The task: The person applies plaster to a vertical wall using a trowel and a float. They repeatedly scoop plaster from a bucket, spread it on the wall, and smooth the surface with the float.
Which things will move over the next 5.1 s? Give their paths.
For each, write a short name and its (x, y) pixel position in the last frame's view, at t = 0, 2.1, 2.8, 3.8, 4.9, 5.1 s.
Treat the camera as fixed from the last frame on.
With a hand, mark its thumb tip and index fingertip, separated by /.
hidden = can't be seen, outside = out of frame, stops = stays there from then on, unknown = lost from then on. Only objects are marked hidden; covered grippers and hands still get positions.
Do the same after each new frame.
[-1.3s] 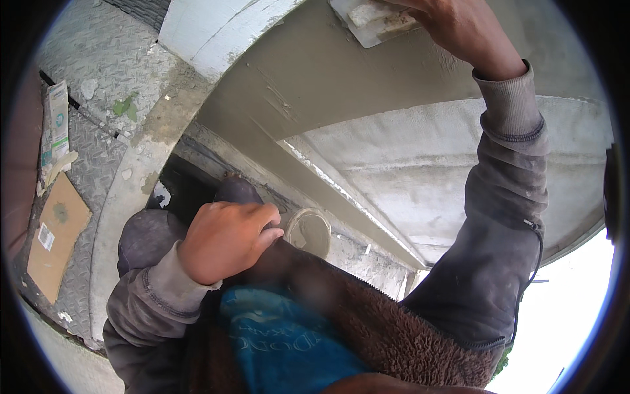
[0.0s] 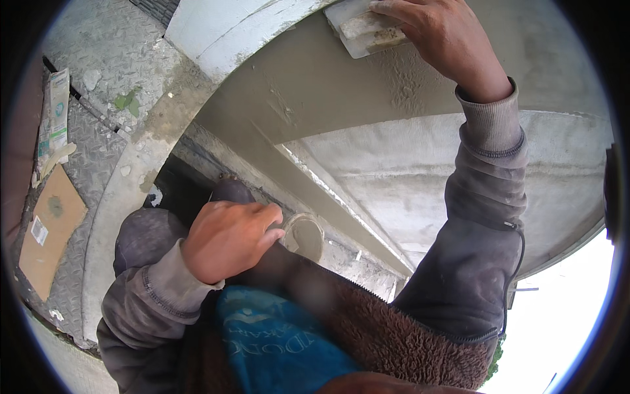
rectangular metal plastering float with wooden handle: (366, 27) (456, 128) (389, 164) (248, 103) (207, 141) (209, 138)
left hand: (278, 233)/(269, 224) (262, 219)/(256, 209) (251, 221)/(247, 215) (250, 226)/(242, 220) (236, 246)/(231, 228) (241, 248)/(234, 230)
right hand: (410, 25)/(388, 12) (468, 139)/(462, 126) (394, 177)/(391, 152) (254, 107)/(238, 104) (208, 143)/(213, 140) (208, 139)/(212, 136)

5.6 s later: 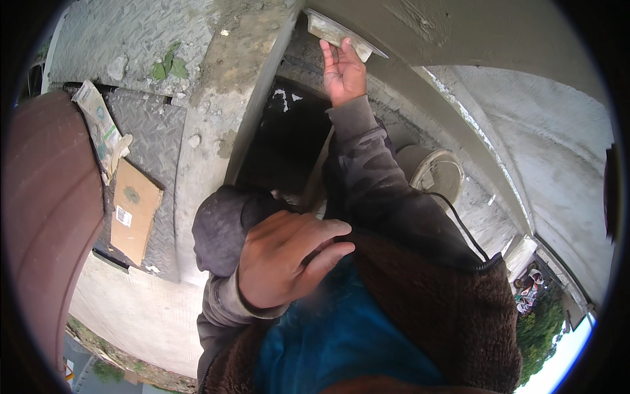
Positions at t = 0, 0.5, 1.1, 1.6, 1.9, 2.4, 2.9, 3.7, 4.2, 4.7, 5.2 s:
rectangular metal plastering float with wooden handle: (344, 36) (372, 12) outside (380, 70) (337, 73) (347, 65) (373, 49) (453, 40) (374, 116) outside (463, 52)
left hand: (348, 248)/(344, 229) (347, 250)/(342, 234) (348, 252)/(344, 234) (182, 103)/(183, 95) (185, 18)/(167, 6) (184, 19)/(164, 7) (179, 17)/(160, 7) (125, 53)/(144, 32) (350, 143)/(335, 110) (369, 16)/outside (463, 76)/(441, 47)
right hand: (349, 40)/(346, 35) (378, 20)/(377, 16) outside (388, 82)/(394, 68) (342, 71)/(349, 73) (350, 65)/(357, 68) (379, 50)/(386, 54) (453, 53)/(460, 33) (383, 142)/(387, 118) (358, 147)/(354, 136) (365, 148)/(360, 140)

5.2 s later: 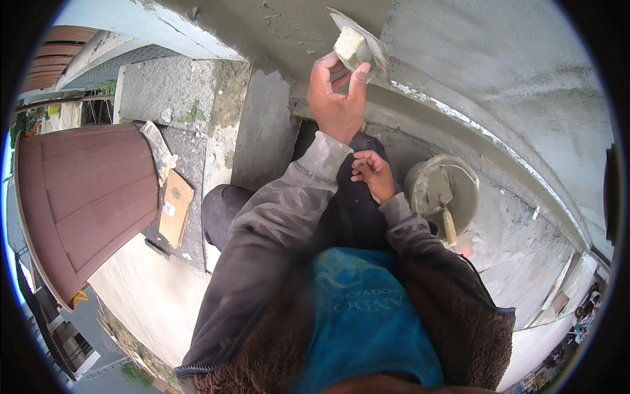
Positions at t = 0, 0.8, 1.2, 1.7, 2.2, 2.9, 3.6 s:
rectangular metal plastering float with wooden handle: (358, 47) (284, 35) outside outside (276, 26) (330, 4) hidden
left hand: (365, 66)/(340, 54) (269, 36)/(270, 32) outside unknown

